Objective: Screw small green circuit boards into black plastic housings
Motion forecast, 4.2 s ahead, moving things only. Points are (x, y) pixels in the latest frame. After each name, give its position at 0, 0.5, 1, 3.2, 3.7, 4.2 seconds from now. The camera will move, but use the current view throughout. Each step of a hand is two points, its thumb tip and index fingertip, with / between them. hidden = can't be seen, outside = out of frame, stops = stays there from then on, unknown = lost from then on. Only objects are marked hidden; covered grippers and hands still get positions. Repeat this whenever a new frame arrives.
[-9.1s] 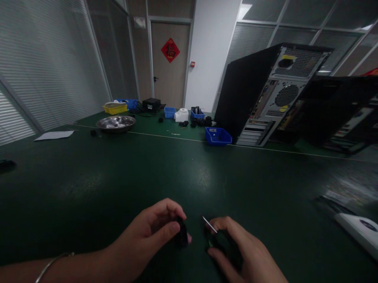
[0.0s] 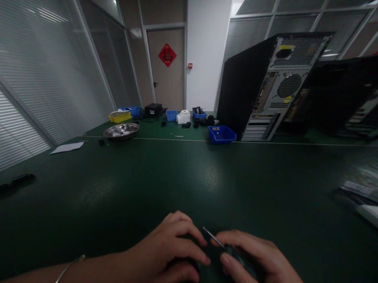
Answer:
black plastic housing: hidden (190, 263) (190, 255) (206, 243) (168, 183) (183, 209)
small green-handled screwdriver: hidden (224, 261) (225, 270) hidden hidden (240, 237)
small green circuit board: hidden (201, 258) (209, 275) (210, 258) hidden hidden
left hand: (204, 282)/(218, 271) outside/(194, 258) (195, 282)/(201, 253) (212, 267)/(217, 241) (170, 184)/(174, 177) (183, 207)/(195, 206)

